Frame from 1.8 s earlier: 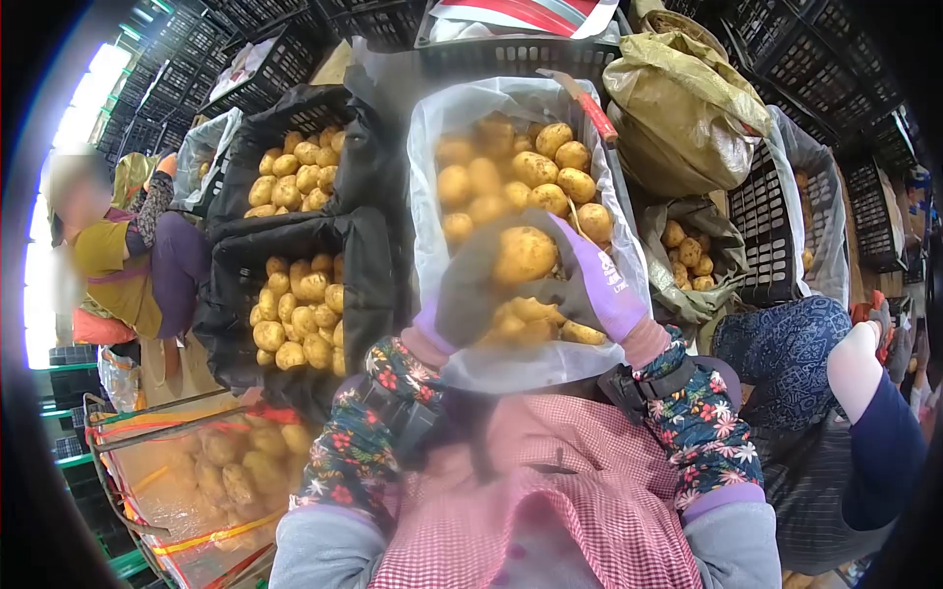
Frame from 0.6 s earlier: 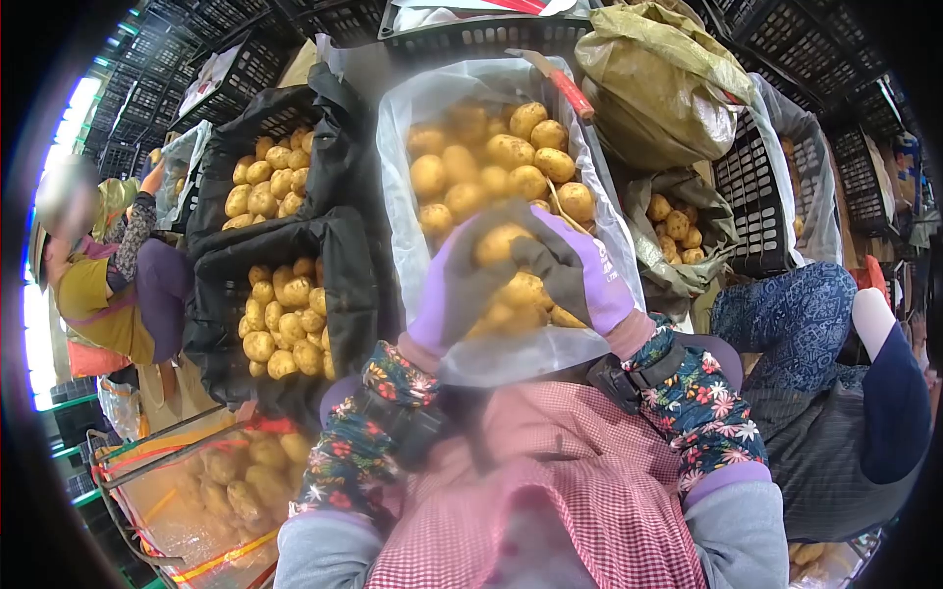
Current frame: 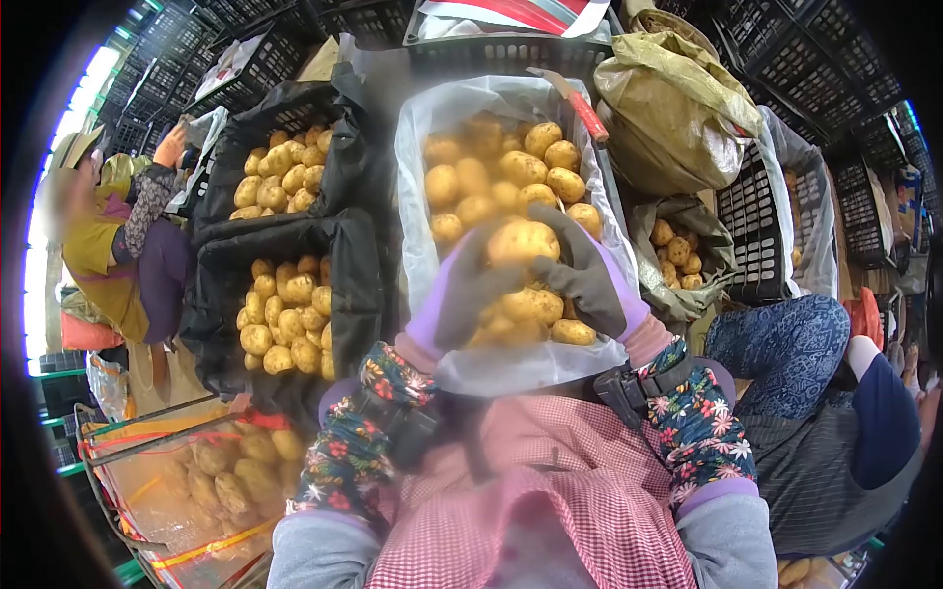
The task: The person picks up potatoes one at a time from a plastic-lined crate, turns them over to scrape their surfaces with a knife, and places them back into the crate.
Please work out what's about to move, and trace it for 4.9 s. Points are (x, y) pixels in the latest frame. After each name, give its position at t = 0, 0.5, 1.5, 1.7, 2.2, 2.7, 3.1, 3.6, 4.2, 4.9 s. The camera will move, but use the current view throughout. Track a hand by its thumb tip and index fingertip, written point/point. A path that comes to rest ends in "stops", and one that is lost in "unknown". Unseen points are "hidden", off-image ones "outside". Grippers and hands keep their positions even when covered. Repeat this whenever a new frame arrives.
red-handled knife: (576, 102) (576, 102) (576, 102) (576, 102) (576, 102) (576, 102) (576, 102) (577, 92) (549, 205) (504, 232)
plump yellow potato: (441, 186) (441, 186) (441, 186) (464, 196) (544, 234) (525, 251) (512, 249) (479, 222) (491, 238) (493, 248)
left hand: (517, 271)/(510, 222) (511, 278)/(492, 215) (402, 202)/(401, 181) (418, 208)/(430, 189) (476, 246)/(468, 200) (541, 288)/(499, 210) (538, 271)/(514, 209) (458, 235)/(462, 182) (498, 272)/(484, 205) (507, 280)/(526, 255)
right hand: (534, 264)/(530, 219) (527, 266)/(527, 221) (453, 181)/(451, 159) (431, 195)/(428, 167) (562, 189)/(514, 226) (540, 243)/(536, 200) (524, 226)/(511, 217) (591, 118)/(595, 101) (549, 258)/(548, 219) (527, 260)/(549, 248)

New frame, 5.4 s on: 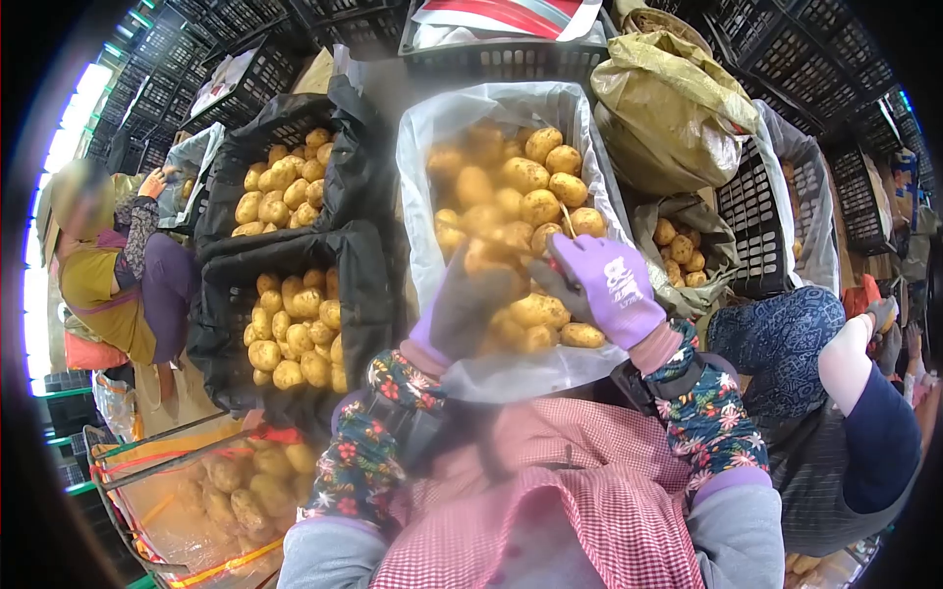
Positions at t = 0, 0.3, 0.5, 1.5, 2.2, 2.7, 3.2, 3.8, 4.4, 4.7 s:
red-handled knife: (516, 250) (523, 278) (524, 277) (535, 232) (561, 200) (547, 220) (572, 239) (625, 177) (559, 88) (572, 98)
plump yellow potato: (492, 259) (496, 256) (496, 255) (495, 257) (517, 266) (516, 274) (473, 249) (304, 193) hidden hidden
left hand: (505, 289)/(512, 238) (513, 303)/(520, 244) (508, 294)/(507, 233) (465, 244)/(502, 232) (539, 296)/(513, 230) (531, 303)/(510, 235) (501, 266)/(484, 233) (310, 204)/(311, 194) (455, 242)/(461, 226) (428, 237)/(445, 224)
right hand: (544, 274)/(559, 261) (545, 286)/(559, 271) (548, 284)/(560, 272) (546, 265)/(556, 226) (558, 232)/(554, 242) (537, 256)/(555, 265) (573, 212)/(550, 245) (627, 171)/(600, 192) (582, 108)/(567, 93) (546, 151)/(554, 146)

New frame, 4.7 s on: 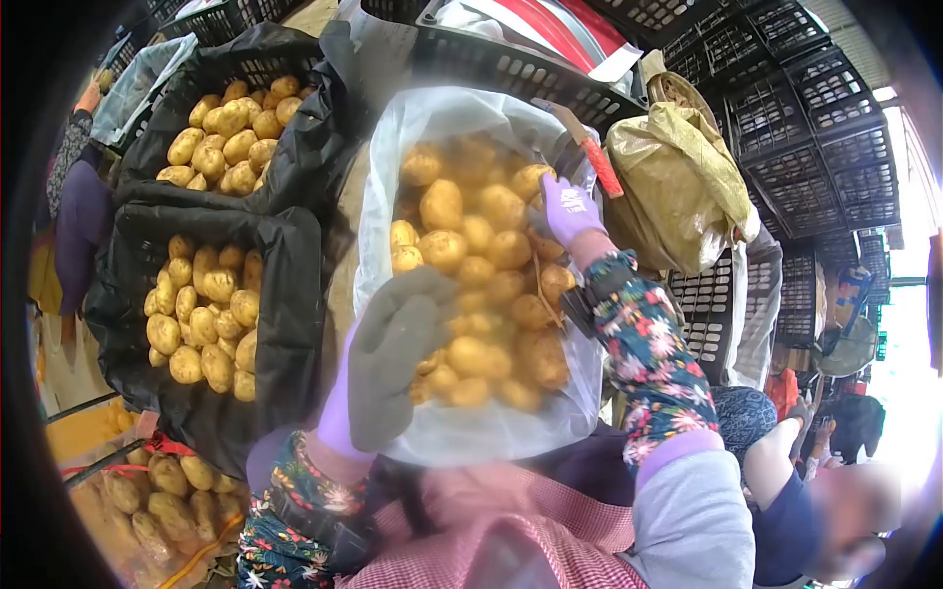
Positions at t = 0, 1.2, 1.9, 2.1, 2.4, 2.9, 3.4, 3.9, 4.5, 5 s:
large yellow potato: (542, 211) (509, 345) (504, 364) (497, 364) (503, 368) (496, 352) (508, 368) (502, 360) stops
left hand: (420, 305)/(434, 278) (471, 359)/(481, 323) (505, 411)/(513, 333) (503, 405)/(500, 330) (505, 405)/(499, 330) (526, 400)/(490, 315) (512, 397)/(510, 319) (511, 402)/(505, 312) (517, 412)/(505, 320) (506, 404)/(497, 317)
right hand: (541, 194)/(549, 189) (564, 346)/(519, 317) (514, 387)/(515, 337) (523, 378)/(513, 345) (545, 322)/(521, 308) (534, 347)/(499, 326) (542, 341)/(517, 330) (518, 381)/(516, 328) (540, 338)/(527, 305) (544, 329)/(533, 311)

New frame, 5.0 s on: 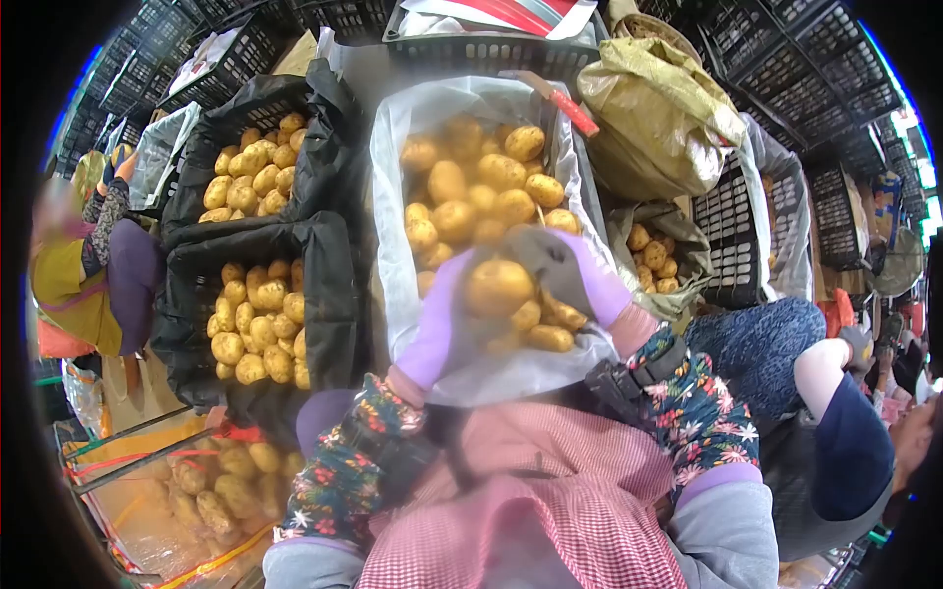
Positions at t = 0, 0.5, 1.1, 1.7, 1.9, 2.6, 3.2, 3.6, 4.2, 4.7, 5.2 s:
red-handled knife: (557, 97) (555, 86) (517, 236) (522, 291) (518, 294) (523, 283) (531, 246) (505, 282) (512, 273) (522, 261) (518, 257)
large yellow potato: (498, 287) (446, 240) (467, 267) (492, 293) (493, 290) (493, 291) (484, 282) (481, 283) (479, 292) (477, 276) (481, 277)
left hand: (509, 324)/(483, 247) (465, 272)/(434, 213) (485, 304)/(460, 231) (493, 327)/(492, 260) (496, 323)/(493, 251) (499, 334)/(494, 260) (498, 311)/(483, 251) (494, 318)/(469, 253) (490, 317)/(473, 256) (501, 308)/(471, 242) (507, 308)/(486, 239)
right hand: (529, 250)/(518, 238) (568, 101)/(574, 98) (519, 273)/(532, 256) (520, 295)/(544, 283) (513, 313)/(548, 287) (522, 297)/(542, 282) (538, 274)/(562, 267) (515, 298)/(544, 295) (527, 292)/(547, 286) (531, 284)/(546, 283) (532, 273)/(548, 279)

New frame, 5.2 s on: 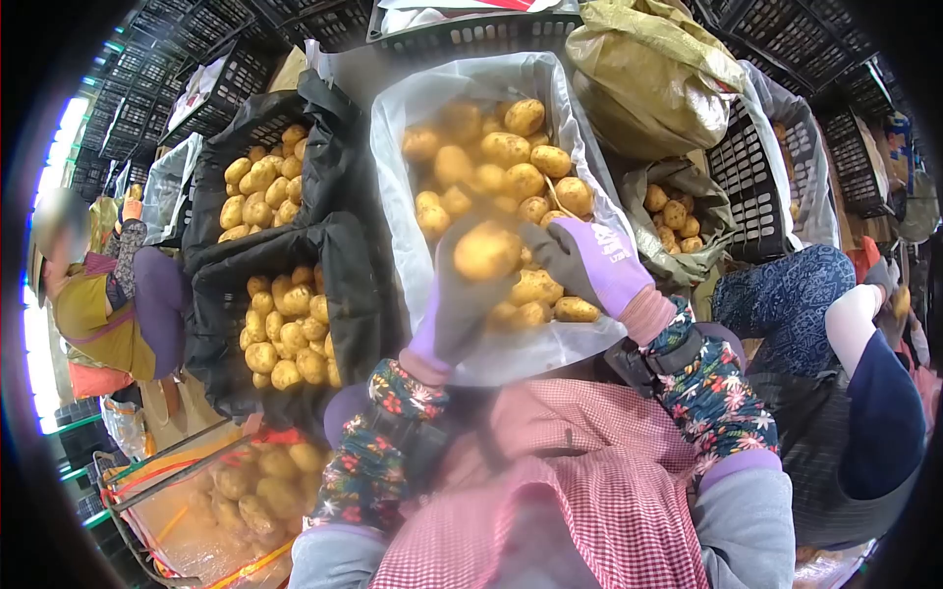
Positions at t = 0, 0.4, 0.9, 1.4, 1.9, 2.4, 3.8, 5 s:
red-handled knife: (523, 228) (508, 243) (518, 247) (513, 256) (526, 199) (521, 261) (497, 288) (518, 239)
large yellow potato: (486, 252) (481, 262) (488, 266) (494, 263) (488, 254) (492, 274) (486, 272) (471, 245)
left hand: (515, 280)/(487, 214) (504, 277)/(473, 240) (513, 281)/(490, 232) (510, 279)/(496, 237) (452, 244)/(491, 232) (468, 239)/(537, 243) (525, 314)/(512, 267) (497, 297)/(513, 274)
right hand: (539, 242)/(559, 247) (518, 258)/(550, 258) (539, 267)/(550, 261) (538, 277)/(550, 268) (545, 230)/(563, 240) (525, 285)/(549, 254) (508, 309)/(534, 285) (489, 279)/(524, 262)

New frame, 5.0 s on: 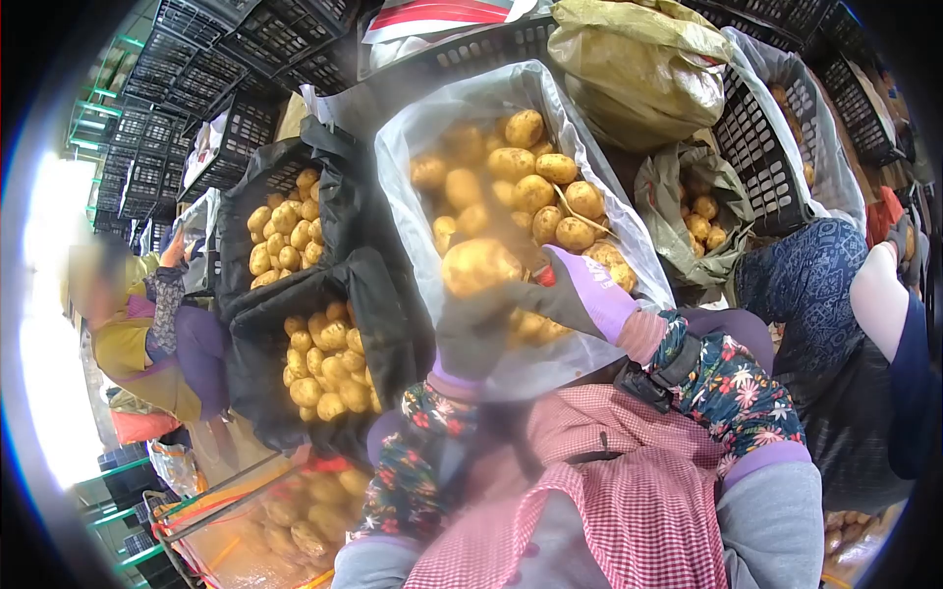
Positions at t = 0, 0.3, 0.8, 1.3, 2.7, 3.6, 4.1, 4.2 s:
red-handled knife: (528, 255) (516, 257) (520, 251) (523, 250) (514, 290) (533, 315) (529, 288) (542, 251)
large yellow potato: (480, 268) (481, 268) (481, 273) (486, 275) (490, 289) (501, 302) stops
left hand: (512, 314)/(524, 291) (497, 305)/(524, 297) (493, 308)/(526, 296) (506, 312)/(522, 311) (521, 308)/(483, 262) (523, 311)/(520, 257) (524, 334)/(496, 263) (511, 337)/(496, 263)
right hand: (503, 298)/(538, 275) (500, 303)/(542, 280) (504, 300)/(547, 275) (525, 295)/(557, 263) (519, 300)/(545, 280) (555, 308)/(554, 301) (551, 290)/(561, 278) (543, 258)/(574, 251)

